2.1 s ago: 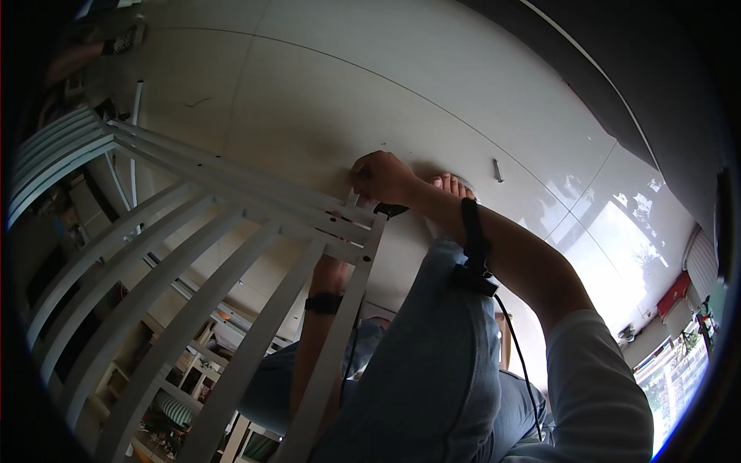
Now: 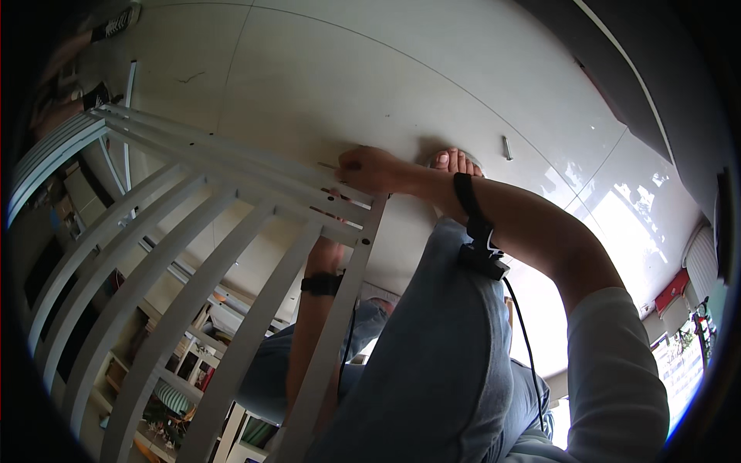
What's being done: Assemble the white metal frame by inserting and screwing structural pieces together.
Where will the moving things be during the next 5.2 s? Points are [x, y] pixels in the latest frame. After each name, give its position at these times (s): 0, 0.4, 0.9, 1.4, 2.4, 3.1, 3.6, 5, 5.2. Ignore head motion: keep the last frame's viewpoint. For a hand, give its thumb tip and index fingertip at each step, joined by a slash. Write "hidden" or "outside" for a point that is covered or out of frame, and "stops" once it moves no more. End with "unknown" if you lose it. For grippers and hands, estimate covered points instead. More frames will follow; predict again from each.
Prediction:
hex key: [329, 166] [328, 165] [333, 160] [329, 158] hidden hidden hidden [346, 145] [346, 145]
left hand: [331, 195]/[340, 193] [335, 201]/[334, 189] [348, 191]/[351, 184] [340, 196]/[337, 183] [336, 204]/[333, 193] [339, 198]/[338, 187] [340, 198]/[340, 186] [337, 202]/[340, 194] [339, 207]/[342, 201]
right hand: [341, 175]/[350, 178] [341, 174]/[345, 178] [343, 171]/[342, 167] [334, 163]/[327, 158] [338, 185]/[342, 180] [378, 166]/[377, 162] [351, 166]/[344, 163] [350, 177]/[353, 176] [350, 182]/[348, 180]

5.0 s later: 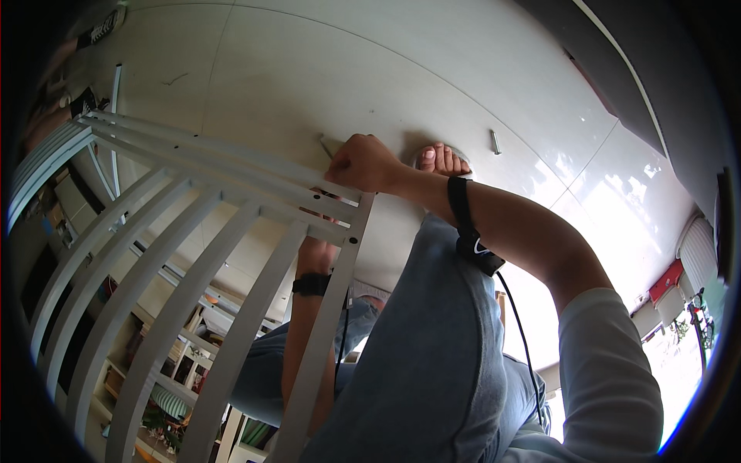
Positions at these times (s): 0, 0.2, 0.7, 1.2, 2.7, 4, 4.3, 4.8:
left hand: [320, 203]/[323, 194] [322, 207]/[326, 201] [318, 204]/[324, 198] [322, 211]/[324, 201] [327, 199]/[335, 203] [344, 205]/[343, 204] [338, 214]/[337, 207] [328, 196]/[334, 193]
right hand: [332, 176]/[335, 176] [332, 182]/[330, 180] [329, 183]/[330, 181] [324, 193]/[331, 184] [338, 185]/[327, 178] [341, 194]/[330, 172] [338, 196]/[326, 173] [344, 196]/[335, 172]

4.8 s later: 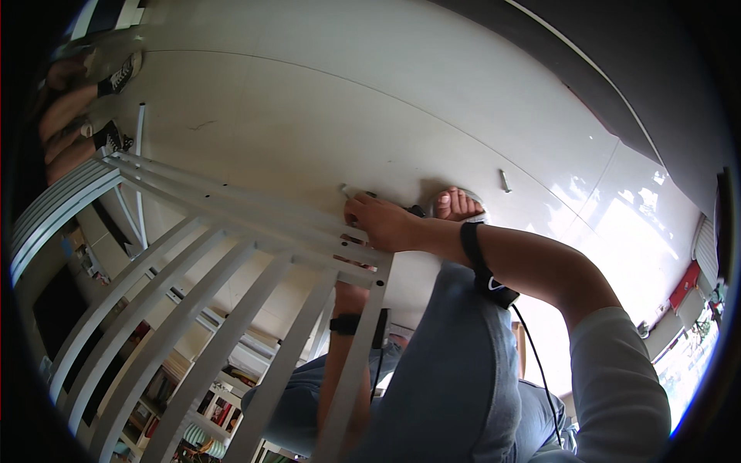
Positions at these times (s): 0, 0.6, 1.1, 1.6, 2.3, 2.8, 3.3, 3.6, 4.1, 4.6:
pair of white metal tubes with black end caps: hidden hidden hidden hidden hidden hidden [360, 219] [362, 217] [359, 200] [367, 261]
silver bolt: hidden hidden hidden hidden hidden hidden [370, 166] [512, 147] [516, 170] hidden
left hand: [352, 242]/[357, 239] [354, 250]/[357, 246] [356, 257]/[358, 252] [377, 252]/[378, 247] [352, 262]/[353, 255] [348, 262]/[348, 254] [342, 260]/[340, 249] [344, 258]/[339, 248] [377, 286]/[376, 280] [372, 300]/[376, 297]
right hand: [367, 242]/[358, 220] [363, 245]/[352, 224] [361, 244]/[352, 222] [357, 244]/[347, 222] [361, 242]/[349, 221] [359, 241]/[351, 219] [390, 159]/[384, 158] [512, 146]/[515, 146] [528, 173]/[527, 163] outside

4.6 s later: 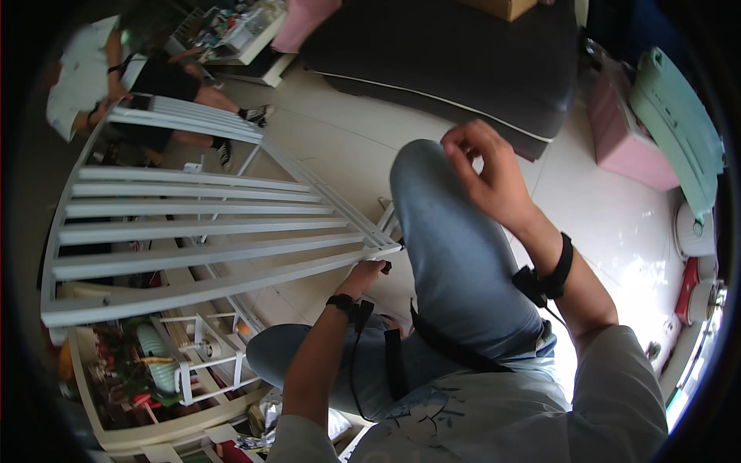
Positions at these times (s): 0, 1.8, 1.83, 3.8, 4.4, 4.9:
pair of white metal tubes with black end caps: [382, 229] [385, 253] [383, 253] [323, 252] [318, 245] [318, 242]
left hand: [377, 265]/[380, 271] [384, 250]/[384, 250] [384, 249]/[383, 247] [333, 273]/[323, 263] [330, 264]/[324, 256] [330, 263]/[324, 256]
right hand: [445, 152]/[443, 148] [429, 143]/[434, 135] [429, 136]/[435, 128] [355, 185]/[351, 174] [324, 203]/[336, 166] [334, 192]/[337, 167]

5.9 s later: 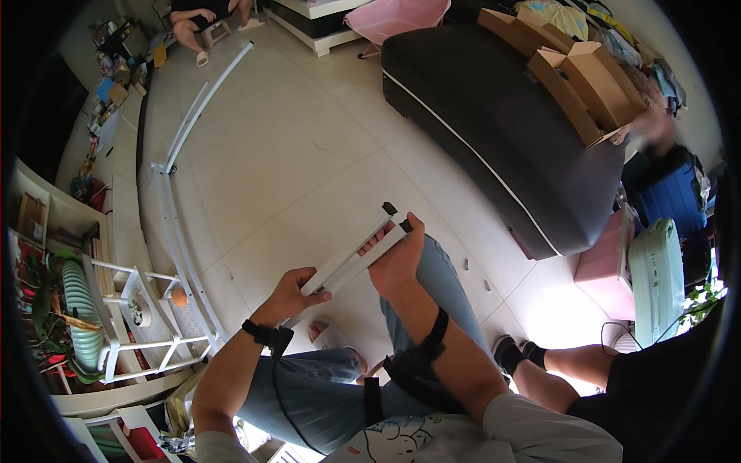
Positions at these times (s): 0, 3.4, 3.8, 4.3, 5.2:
pair of white metal tubes with black end caps: [329, 279] [336, 310] stops
silver bolt: [486, 285] [462, 266] [460, 267] hidden hidden
left hand: [329, 298]/[326, 289] [352, 262]/[350, 260] [371, 241]/[366, 237] [358, 232]/[357, 239] [423, 242]/[422, 244]
right hand: [409, 212]/[384, 230] [456, 276]/[458, 268] [457, 268]/[456, 268] [471, 257]/[471, 257] [425, 223]/[407, 230]

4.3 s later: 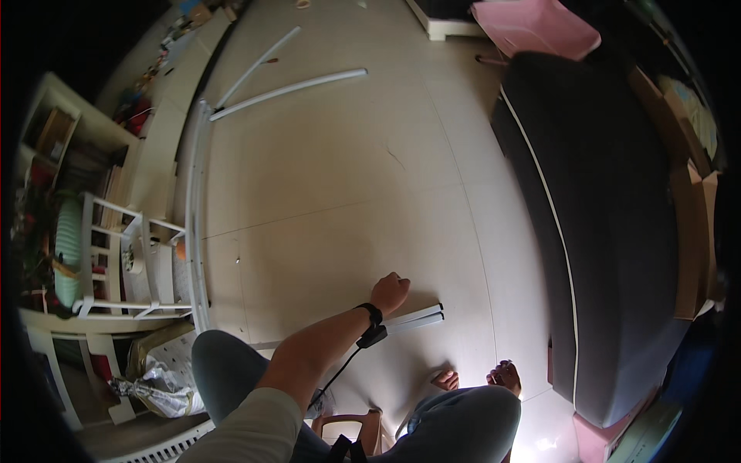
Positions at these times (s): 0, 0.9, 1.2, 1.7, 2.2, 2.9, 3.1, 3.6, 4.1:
long white metal bar with crosspiece and casters: [193, 220] [193, 220] [193, 220] [199, 256] [215, 245] [248, 208] [246, 209] [243, 216] [243, 216]
left hand: [405, 279]/[399, 283] [462, 363]/[459, 364] [427, 377]/[419, 371] [226, 362]/[212, 358] [255, 357]/[250, 352] [308, 329]/[307, 326] [308, 337]/[312, 334] [237, 365]/[244, 360] [199, 401]/[204, 400]
right hand: [503, 366]/[503, 366] [477, 360]/[452, 351] [480, 346]/[458, 345] [474, 354]/[463, 377] [465, 357]/[458, 377] [428, 358]/[427, 375] [388, 348]/[387, 361] [367, 362]/[371, 371] [370, 361]/[372, 359]

